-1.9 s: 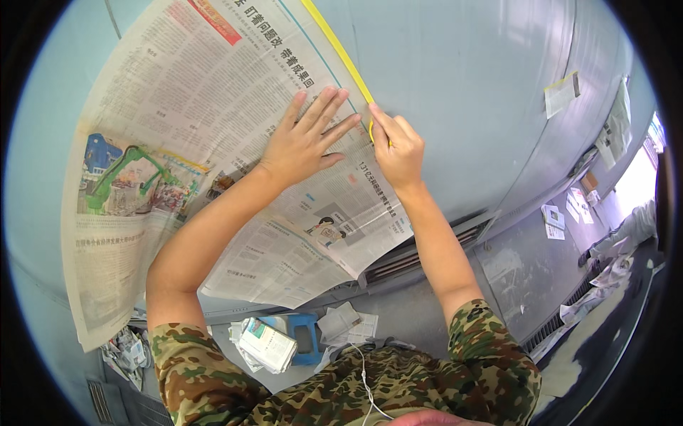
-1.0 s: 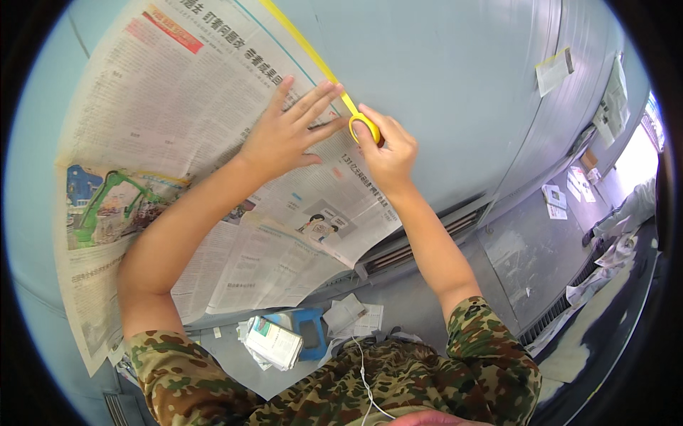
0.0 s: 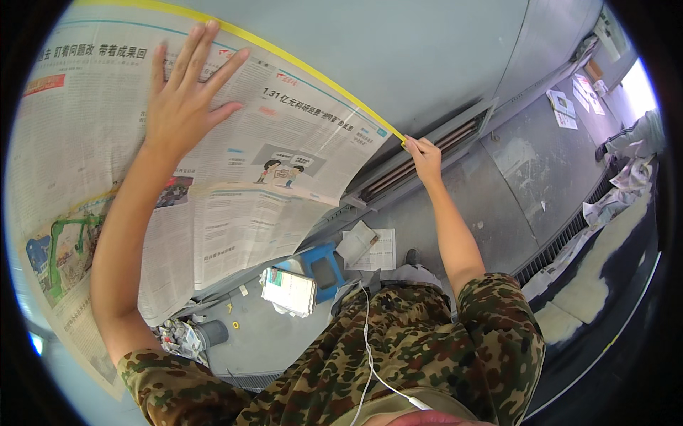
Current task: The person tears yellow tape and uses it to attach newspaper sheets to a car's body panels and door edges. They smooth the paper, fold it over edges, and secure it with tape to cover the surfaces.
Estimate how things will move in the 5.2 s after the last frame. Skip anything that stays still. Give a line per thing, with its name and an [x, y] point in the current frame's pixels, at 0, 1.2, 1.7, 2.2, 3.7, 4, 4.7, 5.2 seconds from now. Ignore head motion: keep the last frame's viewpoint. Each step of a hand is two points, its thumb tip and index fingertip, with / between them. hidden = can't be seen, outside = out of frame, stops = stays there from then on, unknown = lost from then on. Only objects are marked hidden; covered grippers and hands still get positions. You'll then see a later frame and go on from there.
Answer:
yellow masking tape roll: [407, 144] [395, 128] [434, 185] [462, 234] [462, 248] [450, 261] [383, 248] [384, 242]
left hand: [233, 105]/[245, 51] [359, 142]/[380, 130] [376, 138]/[390, 124] [329, 107]/[343, 68] unknown
right hand: [408, 142]/[407, 136] [392, 121]/[394, 122] [402, 122]/[400, 124] [463, 221]/[461, 222] [456, 239]/[454, 233] [442, 250]/[441, 247] [374, 246]/[376, 238] [376, 236]/[379, 231]

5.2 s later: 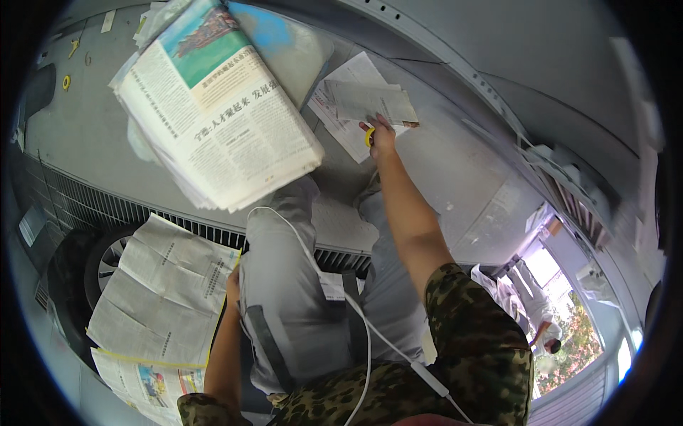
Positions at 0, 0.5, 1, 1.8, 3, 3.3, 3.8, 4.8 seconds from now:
yellow masking tape roll: [369, 136] [470, 304] [502, 386] [545, 410] [542, 399] [541, 400] [548, 367] [536, 418]
newspaper sheet with brown photos and a colorful ad: [371, 103] [490, 251] [559, 383] [590, 402] [572, 397] [570, 396] [581, 364] [559, 418]
left hand: [244, 267]/[248, 267] [299, 227]/[293, 188] [551, 366]/[574, 347] [582, 409]/[576, 388] [574, 398]/[578, 377] [574, 389]/[575, 376] [586, 357]/[583, 354] [578, 319]/[597, 289]
right hand: [371, 121]/[376, 115] [484, 281]/[489, 251] [529, 376]/[544, 347] [572, 399]/[568, 393] [570, 387]/[565, 382] [569, 389]/[565, 382] [577, 355]/[578, 344] [555, 410]/[564, 396]

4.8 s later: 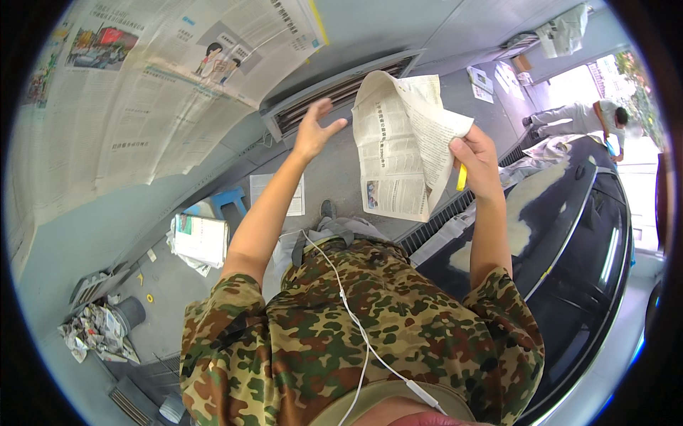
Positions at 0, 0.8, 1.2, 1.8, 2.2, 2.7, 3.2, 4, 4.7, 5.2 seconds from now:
yellow masking tape roll: [462, 177] [503, 182] [475, 140] [444, 83] [385, 7] outside hidden outside hidden hidden
newspaper sheet with brown photos and a colorful ad: [406, 144] [419, 139] [361, 122] [334, 8] outside [130, 14] outside [109, 3] outside outside
left hand: [343, 122]/[326, 102] [337, 110]/[337, 109] [298, 35]/[299, 26] [264, 88]/[275, 74] outside unknown
right hand: [451, 142]/[439, 125] [503, 149]/[499, 141] [482, 113]/[478, 114] unknown

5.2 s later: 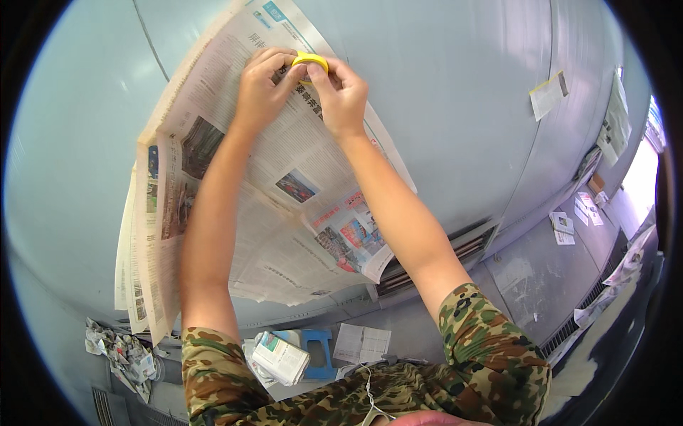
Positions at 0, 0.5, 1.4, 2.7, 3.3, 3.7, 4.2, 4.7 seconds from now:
yellow masking tape roll: [309, 64] [320, 65] [357, 108] [373, 131] [363, 126] [378, 134] [439, 237] [444, 255]
newspaper sheet with brown photos and a colorful ad: [280, 176] [280, 176] [277, 172] [289, 192] [289, 189] [284, 188] stops
left hand: [306, 70]/[302, 63] [306, 54]/[305, 51] outside [341, 145]/[350, 113] [342, 152]/[359, 119] [332, 155]/[362, 128] stops
right hand: [317, 62]/[314, 64] [311, 72]/[315, 60] [356, 95]/[355, 87] [370, 121]/[366, 110] [366, 120]/[362, 110] [374, 132]/[379, 120] [446, 231]/[439, 229] [448, 246]/[443, 245]

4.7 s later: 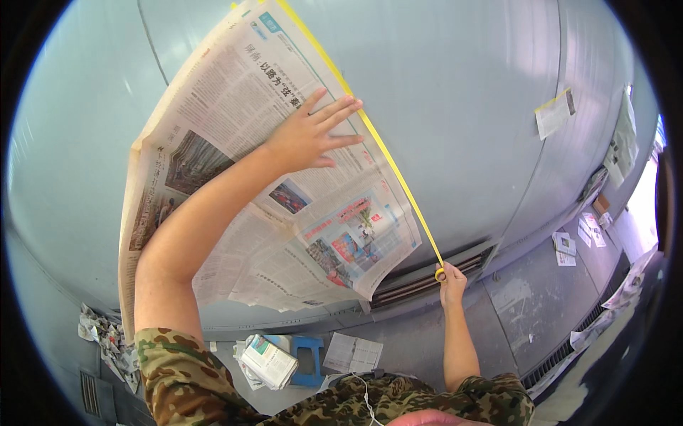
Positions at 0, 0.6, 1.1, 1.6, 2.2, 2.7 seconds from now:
yellow masking tape roll: [441, 274] [439, 274] [432, 258] [420, 254] [420, 253] hidden
newspaper sheet with brown photos and a colorful ad: [275, 197] [286, 201] [267, 213] [248, 215] [251, 214] [244, 214]
left hand: [333, 166]/[363, 139] [326, 161]/[360, 136] [360, 239]/[386, 229] [387, 253]/[406, 248] [390, 252]/[410, 246] [394, 254]/[410, 248]
right hand: [446, 264]/[441, 263] [441, 270]/[440, 268] [430, 256]/[431, 253] [421, 247]/[421, 248] [421, 246]/[421, 248] [426, 252]/[421, 254]

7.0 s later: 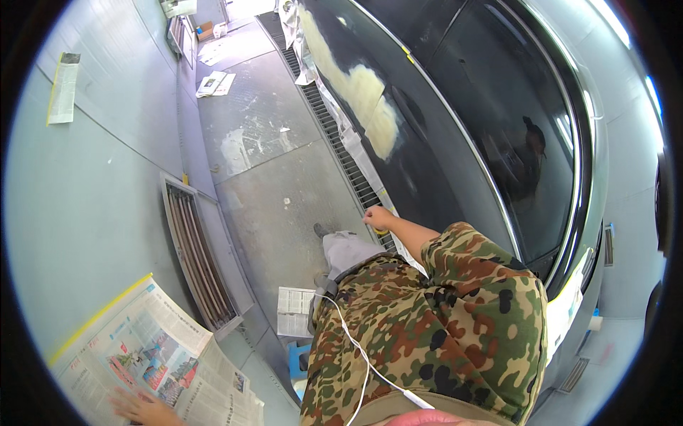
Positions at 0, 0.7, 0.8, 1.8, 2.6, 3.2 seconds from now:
yellow masking tape roll: [381, 229] [395, 191] [392, 191] [373, 183] [353, 248] [346, 279]
left hand: [140, 388]/[114, 386] [221, 394]/[199, 397] [216, 386]/[196, 389] [241, 170]/[237, 176] [288, 116]/[281, 120] [331, 142]/[324, 145]
right hand: [363, 221]/[367, 220] [381, 182]/[384, 186] [377, 180]/[380, 183] [364, 164]/[369, 168] [365, 231]/[365, 238] [361, 266]/[358, 272]

